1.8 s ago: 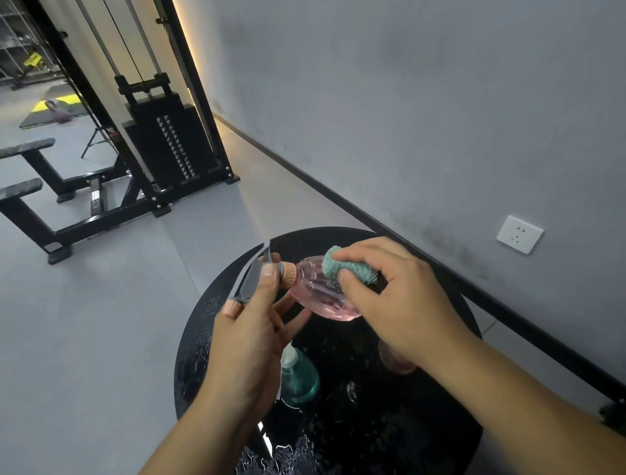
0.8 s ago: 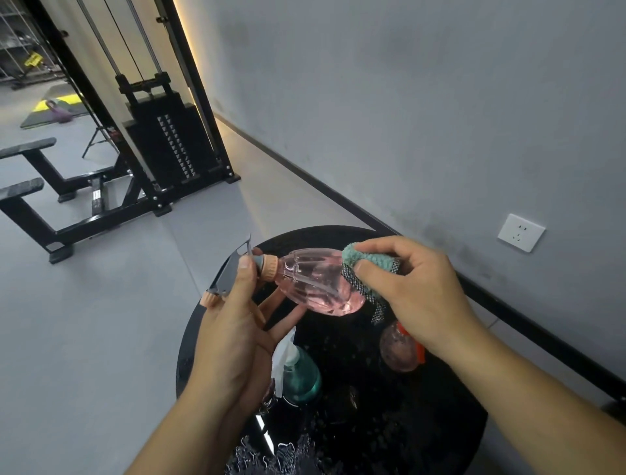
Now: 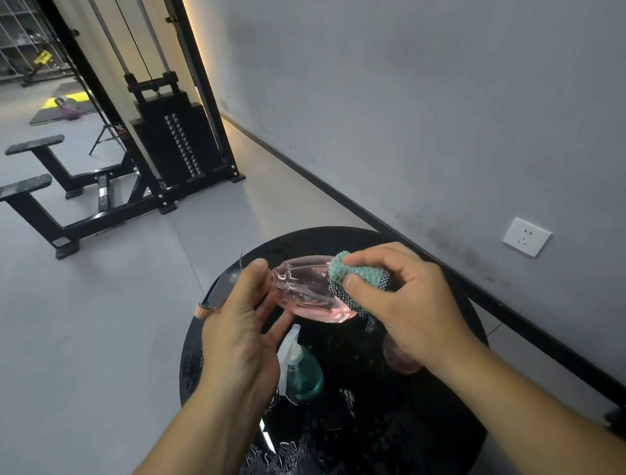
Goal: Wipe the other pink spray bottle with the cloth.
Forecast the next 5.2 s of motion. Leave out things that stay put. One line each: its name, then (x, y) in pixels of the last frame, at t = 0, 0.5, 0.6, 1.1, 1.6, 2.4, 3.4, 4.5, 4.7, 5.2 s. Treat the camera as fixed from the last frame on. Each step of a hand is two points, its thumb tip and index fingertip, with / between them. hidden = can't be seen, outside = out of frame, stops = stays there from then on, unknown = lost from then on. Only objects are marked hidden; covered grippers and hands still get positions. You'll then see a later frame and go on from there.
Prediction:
pink spray bottle with grey and peach head: (302, 287) (303, 289) (302, 288) (305, 289) (316, 293) (321, 284) (326, 295) (325, 277) (324, 288) (327, 289)
teal and grey cloth: (356, 277) (356, 283) (356, 280) (335, 278) (346, 274) (369, 269) (352, 274) (372, 264) (347, 272) (357, 272)
left hand: (269, 262)/(270, 276) (273, 266)/(274, 284) (274, 270)/(274, 286) (286, 273)/(286, 276) (294, 275)/(294, 280) (290, 269)/(290, 276) (306, 273)/(303, 275) (291, 262)/(283, 262) (300, 268)/(290, 262) (297, 266)/(296, 265)
right hand: (349, 280)/(346, 265) (349, 288)/(345, 272) (348, 289)/(345, 272) (336, 285)/(324, 262) (347, 276)/(331, 261) (365, 271)/(353, 257) (356, 278)/(341, 261) (372, 268)/(369, 248) (350, 280)/(337, 258) (358, 275)/(348, 262)

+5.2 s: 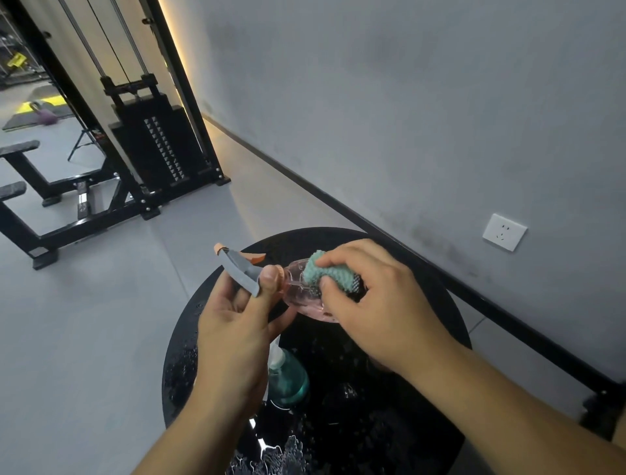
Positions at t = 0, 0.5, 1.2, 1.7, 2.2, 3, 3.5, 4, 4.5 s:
pink spray bottle with grey and peach head: (302, 292) (301, 287) (301, 289) (290, 273) (301, 286) (301, 290) (289, 280) stops
teal and grey cloth: (330, 274) (347, 270) (332, 274) (341, 274) (331, 273) (336, 266) (341, 266) (341, 268) (345, 276)
left hand: (271, 271)/(271, 270) (259, 268)/(263, 269) (260, 266)/(262, 263) (240, 264)/(248, 262) (257, 271)/(264, 274) (250, 270)/(262, 270) (232, 264)/(245, 267) (301, 280)/(279, 257) (319, 289)/(285, 254)
right hand: (331, 278)/(320, 264) (340, 275)/(334, 263) (332, 283)/(324, 267) (334, 276)/(333, 260) (329, 275)/(318, 262) (332, 267)/(323, 257) (335, 264)/(331, 250) (337, 261)/(334, 246) (339, 267)/(337, 250)

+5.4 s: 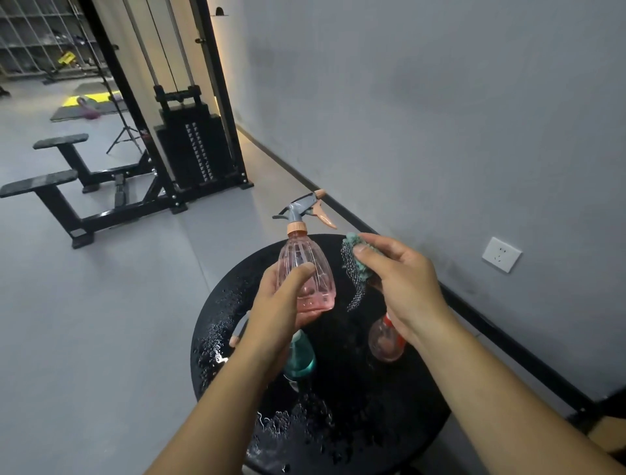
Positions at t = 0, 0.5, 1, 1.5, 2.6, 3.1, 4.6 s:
pink spray bottle with grey and peach head: (304, 267) (317, 277) (336, 291) (335, 286) (338, 287) (337, 284) (322, 275)
teal and grey cloth: (355, 262) (368, 227) (371, 232) (384, 232) (395, 232) (384, 239) (385, 243)
left hand: (313, 268)/(303, 259) (339, 304)/(315, 260) (351, 322)/(333, 271) (352, 322)/(333, 267) (353, 318)/(337, 268) (352, 314)/(337, 263) (334, 299)/(314, 260)
right hand: (357, 248)/(357, 236) (372, 220)/(377, 207) (375, 235)/(368, 218) (387, 235)/(378, 218) (399, 236)/(394, 220) (389, 244)/(381, 229) (387, 241)/(384, 228)

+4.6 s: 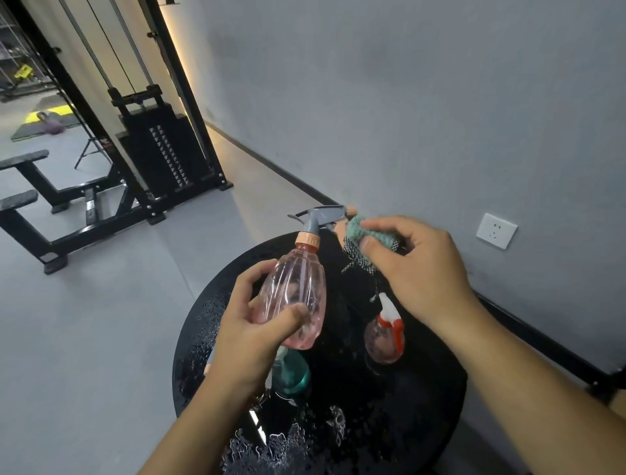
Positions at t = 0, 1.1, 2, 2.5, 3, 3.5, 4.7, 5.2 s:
pink spray bottle with grey and peach head: (295, 287) (299, 291) (290, 288) (293, 298) (292, 298) (290, 305) (286, 295) (271, 281)
teal and grey cloth: (366, 241) (358, 251) (367, 242) (356, 242) (350, 244) (311, 260) (375, 234) (374, 239)
left hand: (312, 315)/(284, 270) (321, 327)/(288, 274) (313, 337)/(288, 256) (298, 337)/(294, 267) (297, 334)/(293, 270) (299, 336)/(295, 274) (298, 330)/(287, 269) (280, 309)/(266, 249)
right hand: (368, 238)/(362, 222) (363, 255)/(353, 236) (371, 242)/(363, 226) (360, 245)/(349, 225) (356, 251)/(344, 231) (332, 270)/(319, 249) (385, 239)/(373, 220) (382, 242)/(370, 229)

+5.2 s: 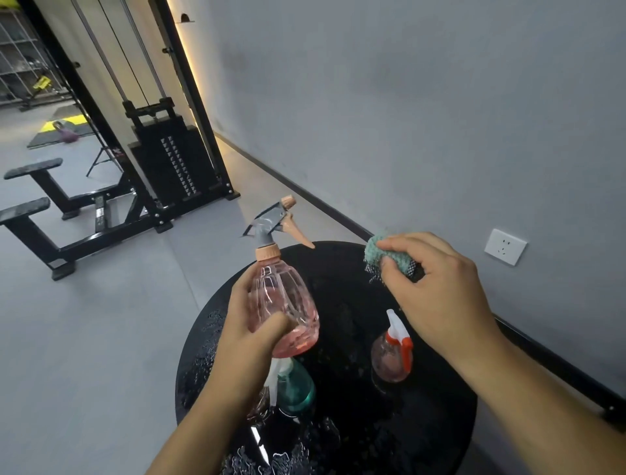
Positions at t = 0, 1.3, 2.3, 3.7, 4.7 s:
pink spray bottle with grey and peach head: (280, 298) (297, 296) (332, 325) (333, 335) (324, 323)
teal and grey cloth: (384, 258) (378, 261) (382, 258) (369, 270) (369, 270)
left hand: (289, 327)/(275, 265) (303, 308)/(311, 289) (335, 339)/(332, 299) (342, 351)/(339, 308) (331, 340)/(324, 296)
right hand: (392, 261)/(381, 247) (384, 264)/(374, 247) (387, 264)/(379, 247) (374, 278)/(361, 259) (375, 279)/(362, 259)

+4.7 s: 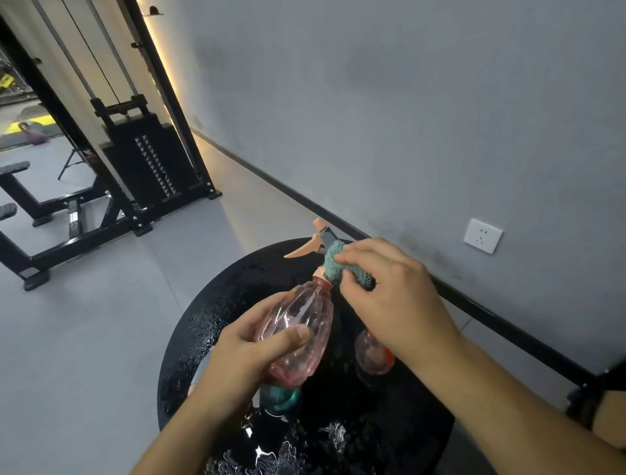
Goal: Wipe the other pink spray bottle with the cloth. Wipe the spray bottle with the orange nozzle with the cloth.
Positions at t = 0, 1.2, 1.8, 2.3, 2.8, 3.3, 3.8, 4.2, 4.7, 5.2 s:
pink spray bottle with grey and peach head: (300, 322) (295, 319) (312, 345) (330, 377) (330, 377) (326, 375) stops
teal and grey cloth: (344, 265) (357, 264) (383, 298) (392, 326) (389, 323) (390, 323) (390, 328) (420, 318) (429, 307) (432, 297)
left hand: (307, 339)/(300, 294) (307, 335)/(293, 294) (340, 358)/(298, 318) (357, 395)/(324, 361) (350, 386)/(318, 363) (348, 385)/(311, 357) (343, 398)/(294, 341) (362, 390)/(312, 321) (379, 352)/(385, 301) (378, 334)/(386, 307)
right hand: (351, 274)/(337, 255) (365, 269)/(352, 254) (393, 306)/(380, 289) (399, 334)/(386, 320) (396, 329)/(385, 315) (396, 325)/(384, 311) (395, 329)/(383, 316) (427, 320)/(414, 305) (435, 305)/(425, 291) (438, 296)/(427, 284)

